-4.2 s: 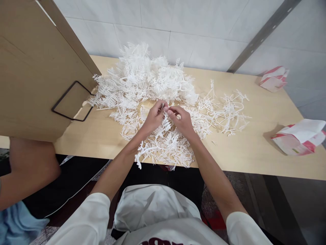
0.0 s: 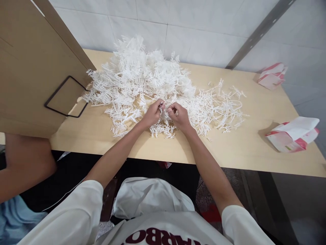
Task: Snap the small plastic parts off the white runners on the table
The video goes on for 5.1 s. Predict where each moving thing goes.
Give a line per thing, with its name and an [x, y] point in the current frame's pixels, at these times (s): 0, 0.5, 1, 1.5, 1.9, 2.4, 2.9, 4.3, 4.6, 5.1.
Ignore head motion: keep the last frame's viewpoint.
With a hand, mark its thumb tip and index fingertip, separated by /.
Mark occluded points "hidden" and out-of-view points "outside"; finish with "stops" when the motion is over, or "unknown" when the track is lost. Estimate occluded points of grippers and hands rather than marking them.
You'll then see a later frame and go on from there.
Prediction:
white plastic runner with fern-like parts: [164, 117] [163, 115] [164, 111] [159, 113] [163, 112] [164, 109] [167, 116] [162, 109] stops
left hand: [162, 110]/[162, 109] [165, 101]/[163, 104] [168, 105]/[168, 107] [162, 99]/[160, 106] [164, 100]/[164, 106] [168, 102]/[166, 105] [175, 117]/[173, 117] [168, 107]/[166, 107] [167, 109]/[166, 111] [168, 106]/[166, 108]
right hand: [168, 109]/[169, 112] [168, 107]/[167, 108] [168, 106]/[168, 106] [172, 109]/[167, 111] [170, 106]/[170, 106] [169, 108]/[169, 111] [174, 106]/[176, 113] [166, 110]/[167, 107] [171, 106]/[171, 108] [168, 109]/[167, 111]

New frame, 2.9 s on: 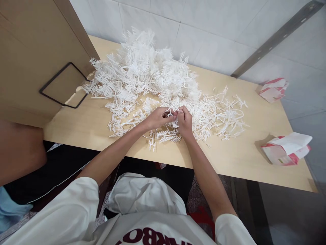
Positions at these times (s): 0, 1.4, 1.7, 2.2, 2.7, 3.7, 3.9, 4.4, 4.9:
white plastic runner with fern-like parts: [170, 117] [166, 110] stops
left hand: [178, 120]/[176, 119] [172, 109]/[170, 108] [170, 110]/[169, 112] [172, 107]/[169, 109] [174, 106]/[170, 106] [173, 110]/[172, 111] [174, 107]/[171, 108] [172, 110]/[170, 112] [171, 110]/[170, 112]
right hand: [179, 108]/[179, 115] [170, 111]/[171, 108] [176, 108]/[175, 110] [172, 111]/[171, 113] [173, 108]/[172, 107] [177, 108]/[174, 109] [174, 108]/[173, 107] [172, 109]/[170, 113] [173, 108]/[171, 115]

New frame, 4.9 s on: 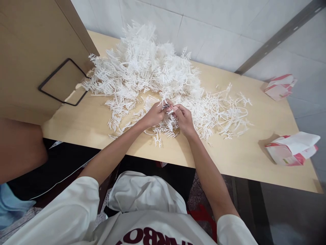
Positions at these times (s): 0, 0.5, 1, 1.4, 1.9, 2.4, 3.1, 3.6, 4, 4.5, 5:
white plastic runner with fern-like parts: [168, 109] [165, 107] [164, 107] [164, 107] [166, 109] [163, 107] [160, 105] [163, 107] [163, 104] [169, 111] [171, 106]
left hand: [172, 108]/[171, 110] [177, 109]/[173, 107] [171, 112]/[170, 112] [171, 111]/[168, 111] [172, 111]/[171, 111] [173, 112]/[172, 112] [175, 105]/[172, 105] [175, 109]/[171, 110] [171, 109]/[172, 95] [167, 95]/[179, 98] [175, 106]/[178, 96]
right hand: [174, 106]/[173, 113] [175, 106]/[175, 107] [171, 109]/[171, 113] [173, 108]/[173, 112] [172, 107]/[170, 113] [173, 109]/[176, 119] [176, 105]/[175, 104] [177, 107]/[175, 115] [190, 101]/[190, 95] [164, 114]/[167, 108] [183, 102]/[177, 111]

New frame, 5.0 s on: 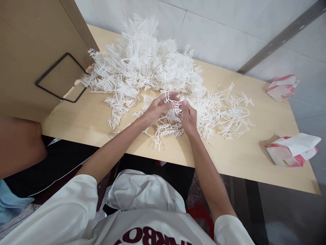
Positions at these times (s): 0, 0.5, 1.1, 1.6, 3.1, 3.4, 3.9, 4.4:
white plastic runner with fern-like parts: [172, 104] [173, 105] [169, 103] [172, 109] [168, 104] [170, 106] [167, 105] [166, 104]
left hand: [177, 104]/[180, 94] [180, 109]/[178, 107] [178, 105]/[176, 106] [174, 111]/[173, 112] [176, 105]/[172, 106] [174, 109]/[171, 109] [175, 104]/[170, 108] [173, 104]/[169, 106]
right hand: [184, 101]/[178, 110] [188, 101]/[179, 107] [175, 105]/[176, 105] [177, 109]/[178, 115] [172, 106]/[171, 106] [173, 110]/[171, 114] [178, 105]/[175, 114] [169, 110]/[169, 114]

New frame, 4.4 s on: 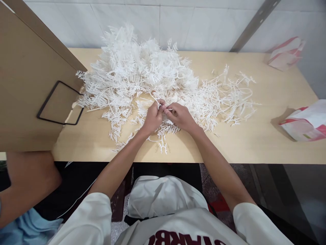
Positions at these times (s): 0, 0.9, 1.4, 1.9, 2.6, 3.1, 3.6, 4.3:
white plastic runner with fern-like parts: [160, 105] [160, 104] [161, 108] [161, 106] [160, 108] [160, 114] [158, 118] [156, 112]
left hand: [167, 104]/[165, 107] [171, 106]/[167, 105] [167, 109]/[169, 111] [170, 105]/[167, 107] [172, 108]/[172, 107] [168, 111]/[169, 112] [169, 113]/[170, 114] [168, 108]/[168, 111]
right hand: [164, 111]/[166, 114] [171, 105]/[166, 102] [169, 107]/[168, 110] [171, 102]/[171, 106] [171, 105]/[169, 104] [172, 112]/[171, 112] [175, 112]/[181, 113] [171, 110]/[171, 114]

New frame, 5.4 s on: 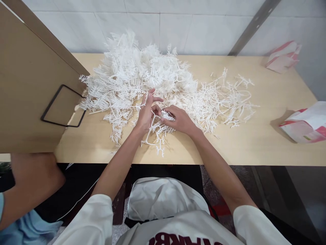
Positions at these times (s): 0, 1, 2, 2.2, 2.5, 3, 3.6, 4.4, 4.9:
white plastic runner with fern-like parts: [155, 110] [155, 108] [154, 109] [154, 109] [155, 109] [161, 114] [158, 112] [163, 117] [161, 115]
left hand: [151, 93]/[157, 89] [170, 106]/[164, 104] [171, 109]/[167, 107] [169, 109]/[167, 107] [165, 108]/[165, 106] [163, 115]/[169, 114] [166, 110]/[167, 109] [165, 117]/[169, 118] [167, 113]/[170, 104]
right hand: [161, 120]/[161, 111] [172, 106]/[172, 103] [168, 108]/[170, 104] [167, 108]/[168, 108] [168, 110]/[167, 108] [171, 114]/[168, 114] [167, 109]/[166, 111] [175, 115]/[174, 118] [166, 110]/[166, 111]

